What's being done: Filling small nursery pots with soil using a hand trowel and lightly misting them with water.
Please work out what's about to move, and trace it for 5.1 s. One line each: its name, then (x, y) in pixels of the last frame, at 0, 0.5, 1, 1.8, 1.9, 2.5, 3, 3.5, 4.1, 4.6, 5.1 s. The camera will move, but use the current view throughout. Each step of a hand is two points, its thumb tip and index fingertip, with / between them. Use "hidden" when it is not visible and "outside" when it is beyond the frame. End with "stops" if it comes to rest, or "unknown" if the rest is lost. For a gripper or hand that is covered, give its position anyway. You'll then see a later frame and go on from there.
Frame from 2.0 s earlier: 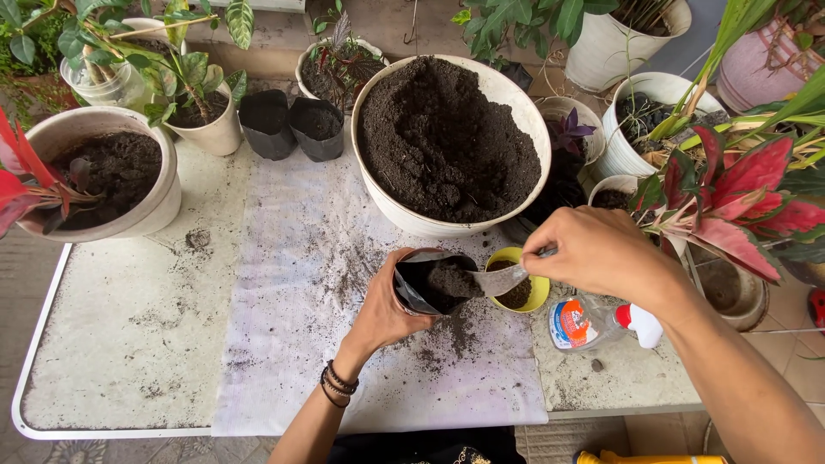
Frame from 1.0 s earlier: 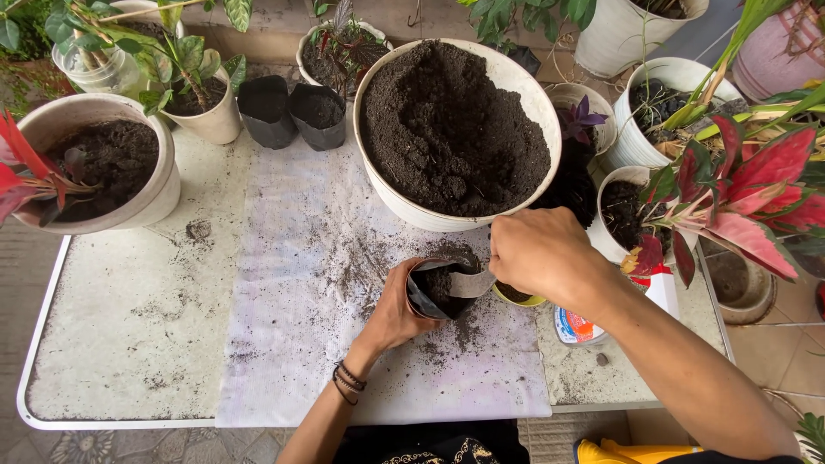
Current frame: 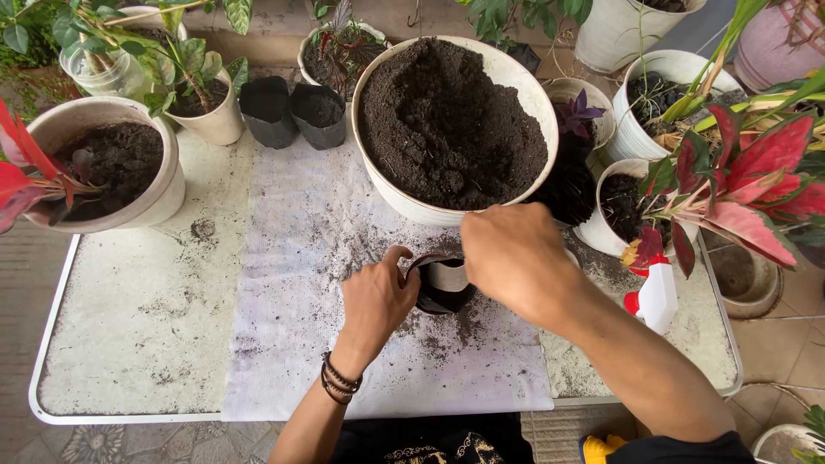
grey hand trowel: (451, 276) (446, 286) (463, 289) (467, 291) (479, 291) (559, 188) (506, 180) (536, 166) (529, 268) (507, 281) (515, 277)
black plastic nursery bag: (441, 284) (436, 290) (436, 284) (440, 285) (441, 286) (441, 291) (438, 289) (433, 271) (437, 269) (457, 288) (452, 287)
left hand: (412, 274)/(410, 261) (406, 270)/(411, 268) (438, 317)/(443, 296) (436, 311)/(433, 314) (438, 313)/(433, 315) (451, 331)/(411, 260) (448, 322)/(422, 263) (442, 308)/(420, 248) (450, 305)/(428, 242) (457, 322)/(437, 256) (456, 324)/(435, 258)
right hand: (482, 260)/(485, 271) (468, 260)/(468, 264) (495, 262)/(498, 281) (500, 262)/(500, 285) (523, 263)/(520, 294) (599, 179)/(604, 191) (532, 175)/(523, 179) (572, 161)/(568, 164) (562, 254)/(560, 260) (530, 256)/(556, 277) (547, 253)/(565, 263)

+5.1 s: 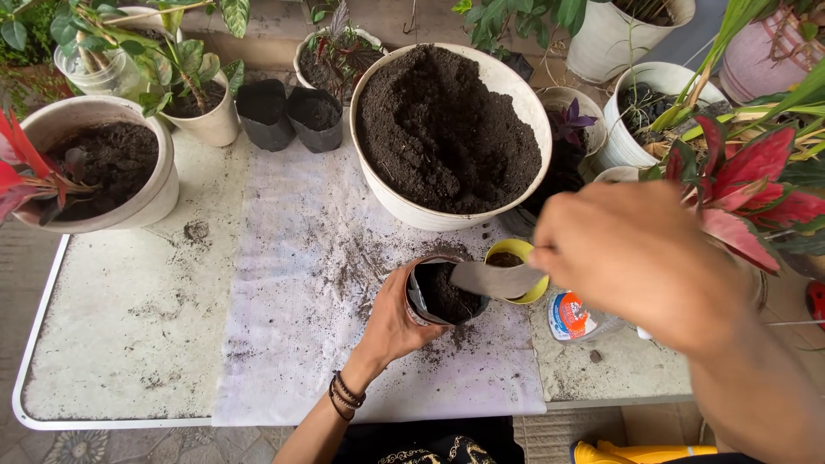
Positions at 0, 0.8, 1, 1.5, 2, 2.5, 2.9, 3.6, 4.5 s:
grey hand trowel: (508, 280) (526, 281) (557, 221) (506, 177) (522, 166) (532, 230) (498, 270) (478, 283) (544, 184)
black plastic nursery bag: (446, 291) (437, 291) (438, 287) (436, 285) (434, 279) (436, 260) (436, 271) (439, 282) (430, 284)
small terracotta-colored pot: (443, 294) (436, 293) (436, 290) (433, 288) (432, 283) (432, 267) (434, 273) (437, 285) (429, 287)
left hand: (450, 328)/(429, 262) (445, 327)/(422, 264) (442, 323)/(416, 260) (441, 321)/(412, 256) (438, 316)/(412, 253) (443, 300)/(414, 236) (441, 307)/(414, 245) (443, 316)/(416, 255) (434, 319)/(415, 262)
right hand: (539, 256)/(557, 267) (578, 263)/(571, 272) (599, 202)/(609, 215) (532, 174)/(532, 187) (558, 163)/(557, 173) (577, 220)/(567, 217) (520, 250)/(538, 266) (500, 262)/(534, 262) (583, 163)/(594, 180)

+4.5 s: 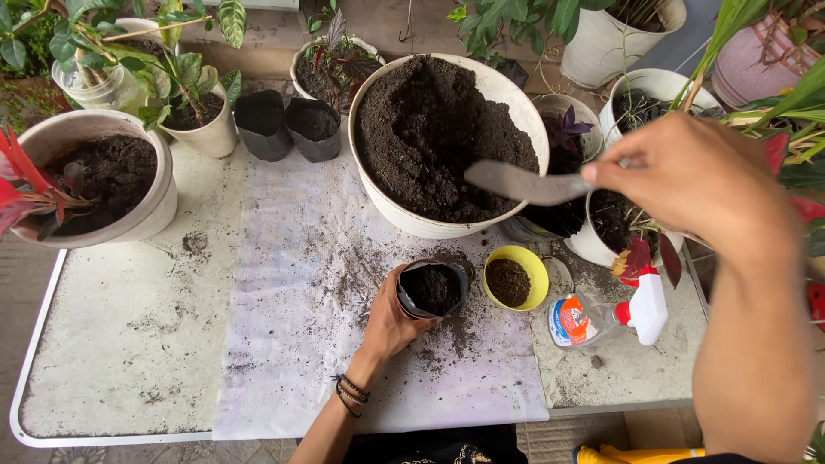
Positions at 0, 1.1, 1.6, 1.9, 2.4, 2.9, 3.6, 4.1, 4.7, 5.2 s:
grey hand trowel: (545, 188) (501, 174) stops
black plastic nursery bag: (432, 289) (431, 287) (427, 292) (424, 291) (430, 289) (428, 288) (441, 285) (460, 277) (464, 278) (465, 271)
small terracotta-colored pot: (431, 291) (430, 289) (427, 291) (426, 292) (431, 293) (430, 292) (440, 288) (461, 281) stops
left hand: (436, 324)/(417, 267) (444, 323)/(404, 257) (438, 321)/(407, 260) (437, 320)/(408, 262) (449, 325)/(408, 258) (443, 323)/(405, 254) (461, 320)/(424, 251) (477, 310)/(444, 246) (437, 275)/(436, 289) (434, 266)/(434, 282)
right hand: (584, 168)/(595, 184) (455, 279)/(462, 290) (460, 282)/(455, 297) (459, 279)/(454, 297) (463, 283)/(459, 302) (463, 282)/(458, 299) (477, 277)/(470, 281) (495, 268)/(486, 280) (497, 274)/(492, 287) (505, 270)/(495, 285)

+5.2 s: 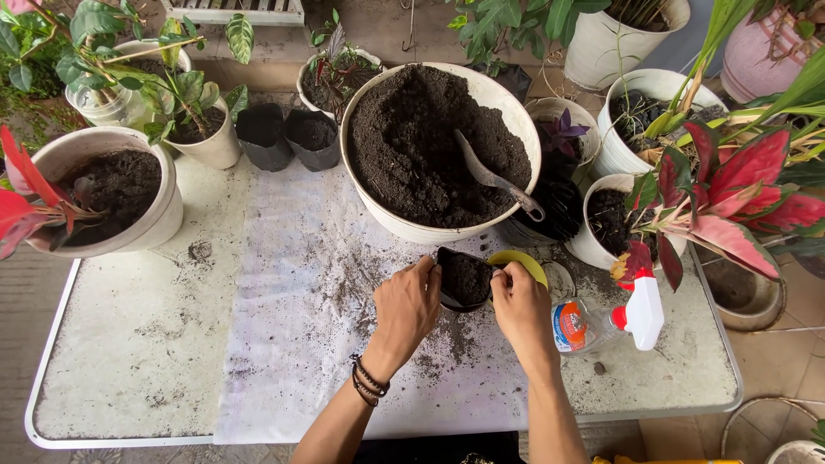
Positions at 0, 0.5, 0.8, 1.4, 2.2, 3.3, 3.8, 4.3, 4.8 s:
black plastic nursery bag: (464, 277) (449, 286) (403, 301) (406, 299) (405, 289) (401, 296) stops
left hand: (433, 273)/(433, 289) (414, 276)/(410, 302) (378, 299)/(370, 313) (376, 292)/(374, 310) (379, 298)/(373, 316) (380, 304)/(372, 321) (378, 302)/(370, 321) (365, 299)/(358, 302) (417, 342)/(375, 271)
right hand: (504, 275)/(495, 291) (490, 281)/(492, 300) (433, 296)/(438, 310) (437, 295)/(440, 310) (429, 279)/(436, 287) (425, 286)/(430, 297) (426, 288)/(430, 294) (416, 295)/(432, 283) (442, 318)/(455, 295)

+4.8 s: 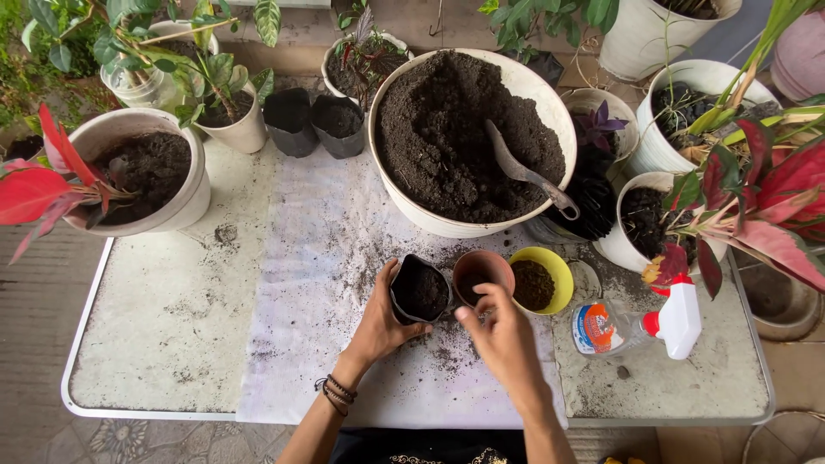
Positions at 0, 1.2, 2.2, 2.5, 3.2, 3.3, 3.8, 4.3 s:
left hand: (435, 333)/(396, 260) (424, 322)/(416, 258) (431, 324)/(418, 255) (427, 332)/(411, 252) (434, 334)/(408, 247) (434, 335)/(405, 244) (427, 334)/(407, 246) (431, 328)/(413, 244)
right hand: (462, 310)/(476, 288) (448, 282)/(446, 280) (448, 280)/(447, 279) (430, 296)/(430, 281) (442, 298)/(457, 273) (442, 298)/(456, 273) (445, 303)/(453, 276) (430, 327)/(448, 312)

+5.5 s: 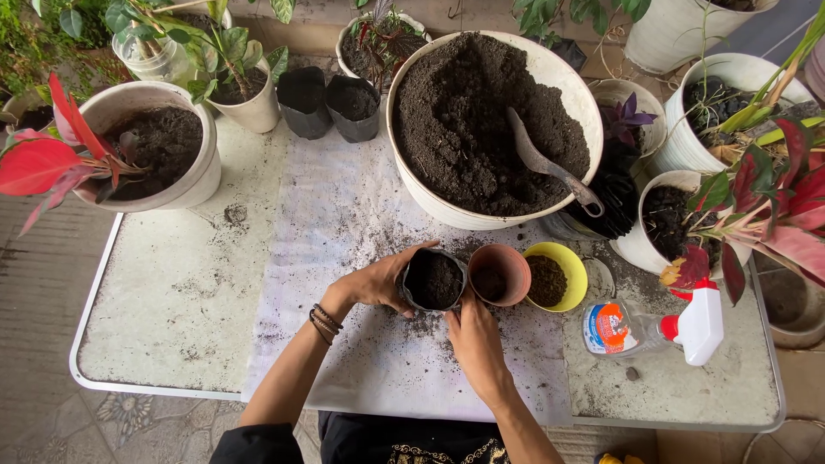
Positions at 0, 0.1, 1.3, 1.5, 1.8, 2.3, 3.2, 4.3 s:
left hand: (410, 319)/(437, 241) (410, 314)/(438, 246) (407, 279)/(406, 261) (403, 281)/(403, 262) (407, 267)/(394, 261) (375, 281)/(378, 278) (374, 279)/(382, 283) (375, 280)/(384, 287)
right hand: (446, 312)/(458, 283) (445, 312)/(458, 283) (469, 272)/(475, 297) (464, 278)/(468, 296) (489, 278)/(484, 292) (529, 289)/(529, 276) (555, 292)/(548, 288) (556, 295)/(555, 292)

